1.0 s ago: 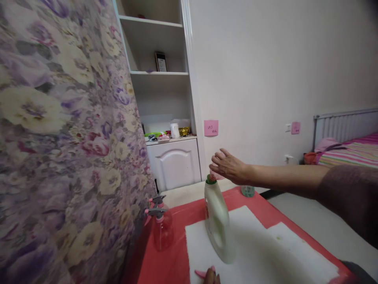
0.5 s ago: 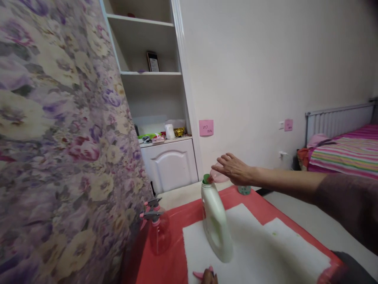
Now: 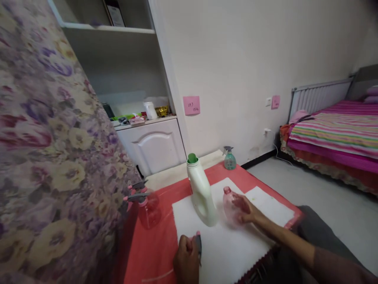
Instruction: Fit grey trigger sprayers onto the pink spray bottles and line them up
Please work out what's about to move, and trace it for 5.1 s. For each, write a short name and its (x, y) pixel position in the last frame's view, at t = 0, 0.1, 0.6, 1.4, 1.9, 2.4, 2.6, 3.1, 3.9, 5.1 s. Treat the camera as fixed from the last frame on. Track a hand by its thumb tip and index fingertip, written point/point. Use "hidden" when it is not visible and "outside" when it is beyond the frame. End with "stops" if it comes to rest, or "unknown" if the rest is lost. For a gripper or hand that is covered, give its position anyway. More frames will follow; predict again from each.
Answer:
translucent pink spray bottle: (233, 208) (235, 217) (233, 228) (234, 231) (234, 231) (232, 230) (231, 230) (246, 221) stops
grey trigger sprayer with pink nozzle: (198, 244) (197, 243) (197, 244) (199, 244) (198, 245) (198, 242) (199, 236) (208, 217) (236, 193) (237, 198)
left hand: (194, 235)/(190, 251) (193, 236)/(191, 249) (189, 241)/(193, 242) (199, 245)/(199, 250) (194, 259)/(198, 253) (194, 254)/(200, 249) (197, 247)/(201, 245) (218, 222)/(206, 217) (248, 196)/(237, 192) (247, 202)/(240, 201)
right hand: (239, 216)/(231, 193) (240, 231)/(233, 203) (237, 244)/(231, 211) (235, 247)/(231, 214) (238, 247)/(229, 214) (235, 244)/(228, 214) (235, 245)/(228, 213) (248, 228)/(242, 206) (247, 227)/(242, 205) (252, 232)/(243, 204)

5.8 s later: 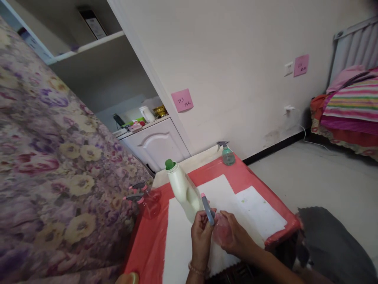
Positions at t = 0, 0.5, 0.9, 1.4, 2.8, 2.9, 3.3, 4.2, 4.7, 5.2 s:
left hand: (215, 217)/(213, 214) (216, 222)/(213, 214) (216, 225)/(207, 216) (216, 224)/(208, 213) (209, 212)/(209, 213) (209, 211)/(210, 214) (210, 211)/(211, 212) (212, 213)/(212, 214) (210, 212)/(210, 216) (210, 211)/(211, 217)
right hand: (223, 240)/(221, 212) (218, 223)/(211, 212) (213, 226)/(210, 224) (214, 223)/(212, 223) (214, 224)/(214, 221) (214, 224)/(215, 220) (214, 223)/(215, 219) (215, 223)/(213, 218) (214, 224)/(213, 219) (215, 226)/(212, 218)

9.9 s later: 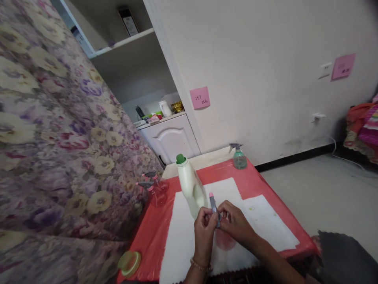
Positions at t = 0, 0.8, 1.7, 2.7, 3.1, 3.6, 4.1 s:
left hand: (216, 213)/(214, 217) (217, 215)/(214, 219) (217, 213)/(214, 217) (217, 213)/(215, 217) (208, 216)/(212, 214) (231, 253)/(219, 218) (230, 252)/(217, 219)
right hand: (217, 221)/(219, 219) (218, 221)/(219, 222) (217, 221)/(219, 217) (218, 221)/(216, 218) (231, 235)/(223, 215) (235, 242)/(227, 220) (235, 238)/(225, 218)

